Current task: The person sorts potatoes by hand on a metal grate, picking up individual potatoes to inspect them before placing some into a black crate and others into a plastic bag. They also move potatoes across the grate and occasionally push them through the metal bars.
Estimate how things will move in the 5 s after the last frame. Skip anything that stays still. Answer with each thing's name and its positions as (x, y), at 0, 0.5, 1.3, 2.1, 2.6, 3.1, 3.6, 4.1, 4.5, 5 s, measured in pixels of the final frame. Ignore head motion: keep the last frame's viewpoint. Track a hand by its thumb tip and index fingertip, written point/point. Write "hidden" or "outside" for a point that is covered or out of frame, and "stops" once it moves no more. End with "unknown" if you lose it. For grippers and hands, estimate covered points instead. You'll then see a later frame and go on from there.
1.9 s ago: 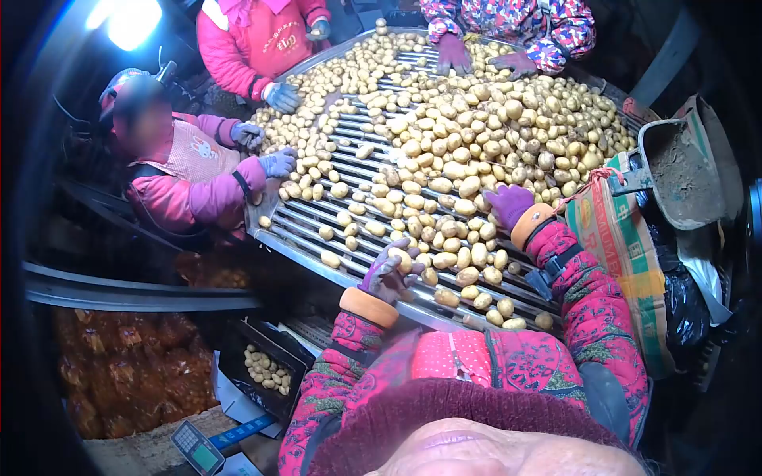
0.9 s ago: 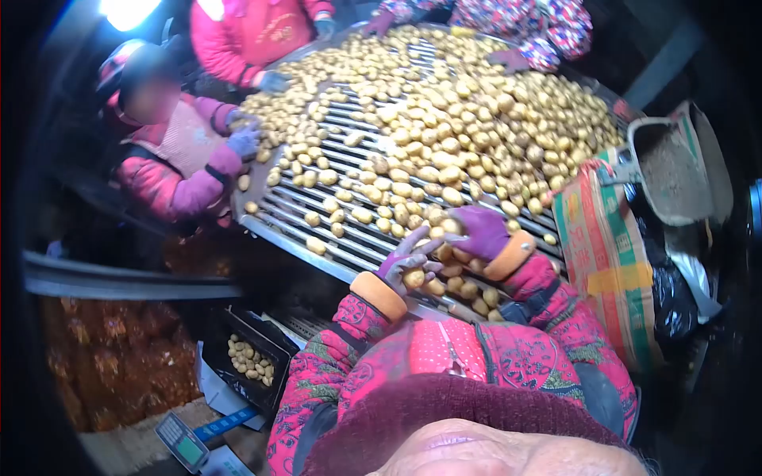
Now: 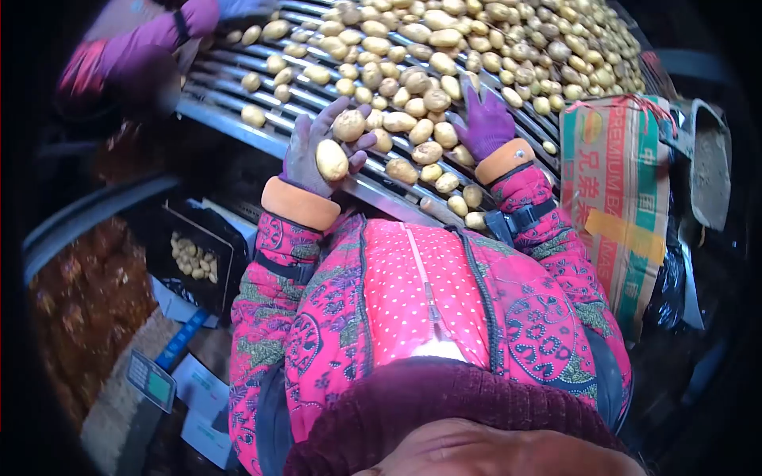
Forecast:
oval yellow potato: (332, 159) (223, 267) hidden hidden hidden hidden hidden hidden hidden hidden
round blemished potato: (349, 125) (212, 251) hidden hidden hidden hidden hidden hidden hidden hidden
oval yellow potato: hidden hidden hidden hidden (406, 122) (387, 134) (295, 179) (240, 269) (240, 276) (263, 300)
yellow potato with a dark spot: hidden hidden hidden hidden hidden (424, 77) (305, 149) (243, 243) (247, 248) (290, 278)
left hand: (298, 114)/(345, 100) (217, 252)/(207, 245) (398, 136)/(405, 115) (425, 148)/(443, 134) (399, 131)/(418, 108) (388, 102)/(403, 95) (273, 147)/(296, 121) (222, 255)/(224, 225) (225, 263)/(229, 228) (250, 281)/(249, 268)
right hand: (457, 118)/(468, 82) (461, 127)/(466, 94) (508, 226)/(523, 192) (493, 136)/(500, 109) (445, 66)/(442, 47) (424, 93)/(421, 66) (486, 186)/(495, 138) (443, 157)/(447, 109) (427, 95)/(432, 60) (428, 121)/(426, 83)

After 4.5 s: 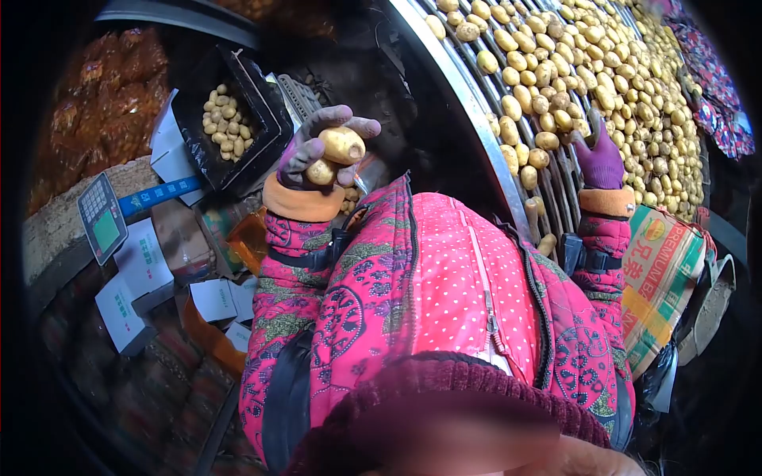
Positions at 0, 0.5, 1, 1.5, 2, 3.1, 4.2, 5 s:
oval yellow potato: (319, 171) (279, 213) hidden hidden hidden hidden hidden hidden
yellow potato with a dark spot: (342, 145) (323, 206) hidden hidden hidden hidden hidden hidden
left hand: (313, 144)/(345, 109) (280, 185)/(283, 170) (184, 127)/(181, 125) (291, 54)/(299, 43) (340, 90)/(341, 76) (226, 140)/(229, 136) (232, 116)/(231, 121) (211, 122)/(218, 120)
right hand: (573, 134)/(593, 112) (557, 153)/(576, 123) (572, 172)/(592, 151) (582, 171)/(596, 154) (584, 160)/(597, 144) (451, 102)/(438, 46) (443, 99)/(429, 50) (431, 95)/(419, 44)

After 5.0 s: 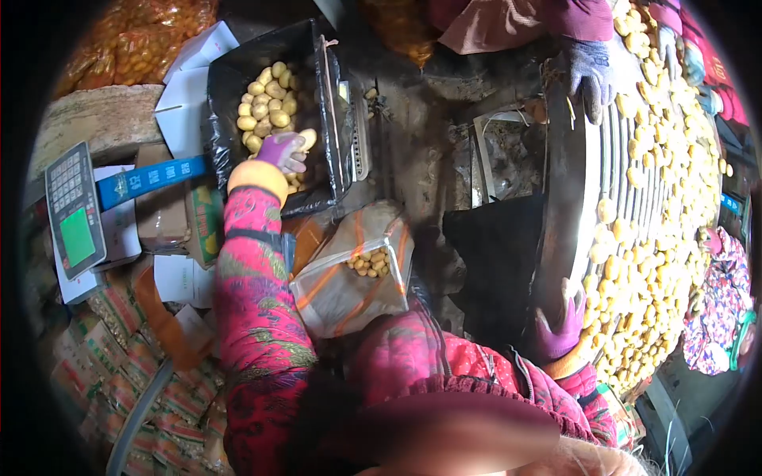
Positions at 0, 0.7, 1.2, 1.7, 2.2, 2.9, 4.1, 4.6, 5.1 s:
small yellow potato: hidden hidden hidden (593, 288) (500, 316) hidden hidden hidden hidden
left hand: (296, 145)/(303, 141) (291, 187)/(283, 163) (578, 298)/(594, 284) (599, 294)/(603, 279) (510, 314)/(502, 301) (571, 376)/(591, 374) (616, 334)/(624, 336) (623, 249)/(636, 240) (596, 344)/(611, 339)
right hand: (541, 313)/(564, 281) (542, 314)/(567, 281) (553, 383)/(568, 369) (553, 396)/(571, 388) (581, 344)/(610, 335) (587, 371)/(611, 368) (603, 358)/(618, 352) (632, 335)/(644, 331) (627, 313)/(637, 304)

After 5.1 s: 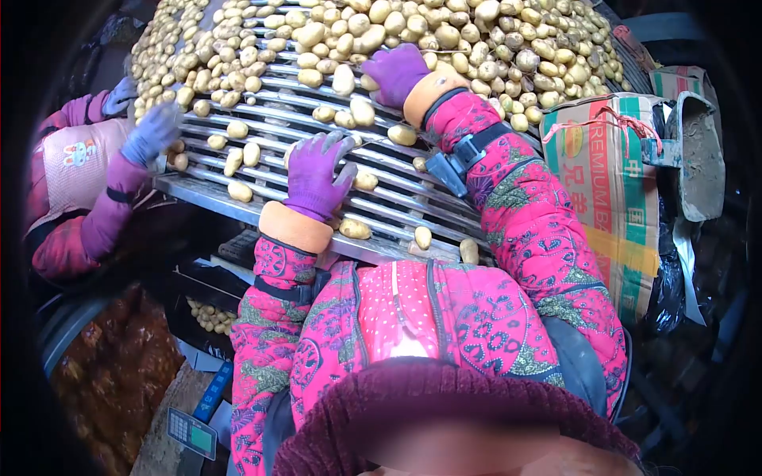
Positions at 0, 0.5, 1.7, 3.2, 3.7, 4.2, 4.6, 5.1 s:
large pale potato: (370, 81) (335, 170) (173, 131) hidden hidden hidden hidden hidden
round yellow potato: hidden hidden hidden hidden (405, 87) (399, 99) (340, 170) (348, 224)
left hand: (352, 168)/(352, 142) (316, 162)/(345, 141) (149, 131)/(166, 105) (157, 173)/(165, 157) (320, 169)/(323, 153) (340, 125)/(358, 116) (335, 142)/(353, 143) (338, 194)/(357, 171)
right hand: (379, 83)/(371, 65) (363, 158)/(354, 108) (374, 3)/outside (379, 58)/(360, 45) (413, 91)/(406, 73) (397, 112)/(395, 87) (404, 56)/(379, 43) (391, 175)/(369, 133)

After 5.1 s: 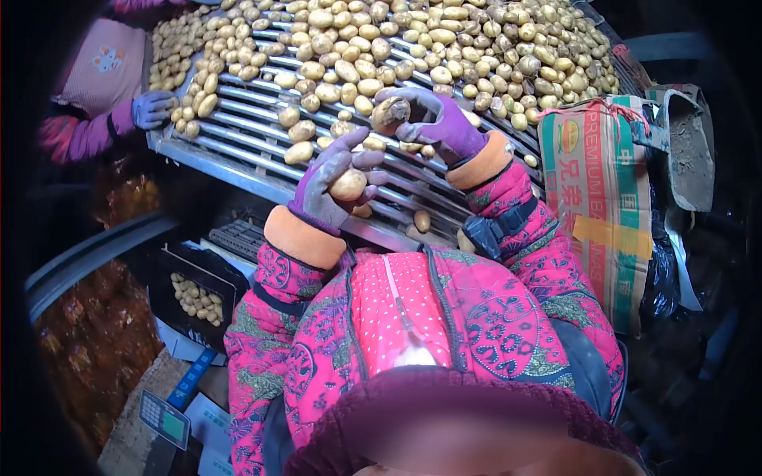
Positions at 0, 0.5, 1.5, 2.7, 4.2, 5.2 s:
round yellow potato: (348, 184) (355, 236) (344, 266) (280, 330) (240, 296) hidden
potato with dark patches: (389, 114) (357, 196) (343, 230) (259, 324) hidden hidden
left hand: (343, 149)/(362, 137) (323, 190)/(378, 188) (317, 233)/(360, 218) (252, 336)/(259, 318) (232, 320)/(232, 272) (264, 182)/(246, 153)
right hand: (397, 132)/(379, 98) (367, 208)/(349, 184) (360, 183)/(340, 183) (359, 149)/(355, 145) (415, 163)/(410, 141) (369, 198)/(359, 161)

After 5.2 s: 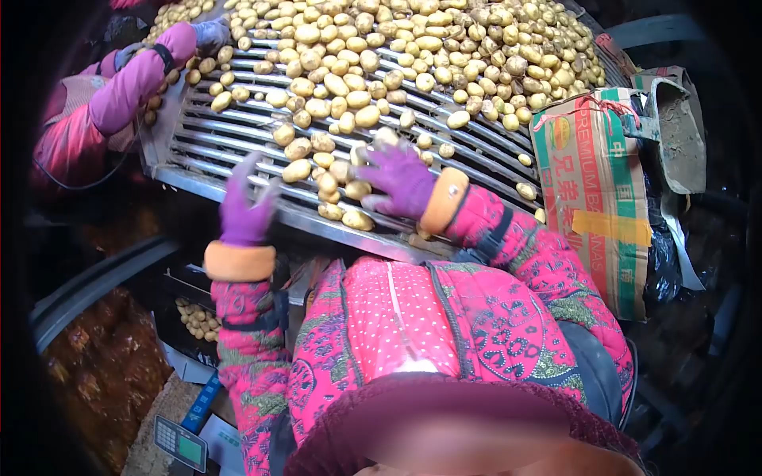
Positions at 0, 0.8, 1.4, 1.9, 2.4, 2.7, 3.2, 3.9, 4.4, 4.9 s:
oval yellow potato: hidden (311, 28) (306, 160) (347, 197) (315, 190) (308, 208) (278, 281) hidden hidden hidden
pale speckled potato: hidden hidden (392, 109) (348, 165) (322, 162) (309, 176) (260, 258) hidden hidden hidden
oval yellow potato: hidden hidden hidden hidden (342, 55) (356, 76) (281, 246) hidden hidden hidden
left hand: (271, 183)/(255, 156) (315, 41)/(316, 17) (293, 130)/(321, 139) (324, 164)/(359, 157) (290, 166)/(331, 133) (273, 169)/(323, 151) (234, 262)/(258, 234) (215, 367)/(206, 359) (388, 230)/(399, 195) (239, 159)/(240, 140)
right hand: (368, 197)/(358, 163) (365, 82)/(358, 75) (420, 77)/(381, 89) (397, 105)/(360, 110) (348, 63)/(338, 47) (358, 90)/(347, 63) (337, 199)/(324, 162) (437, 173)/(442, 139) (429, 183)/(431, 150) (401, 152)/(404, 114)

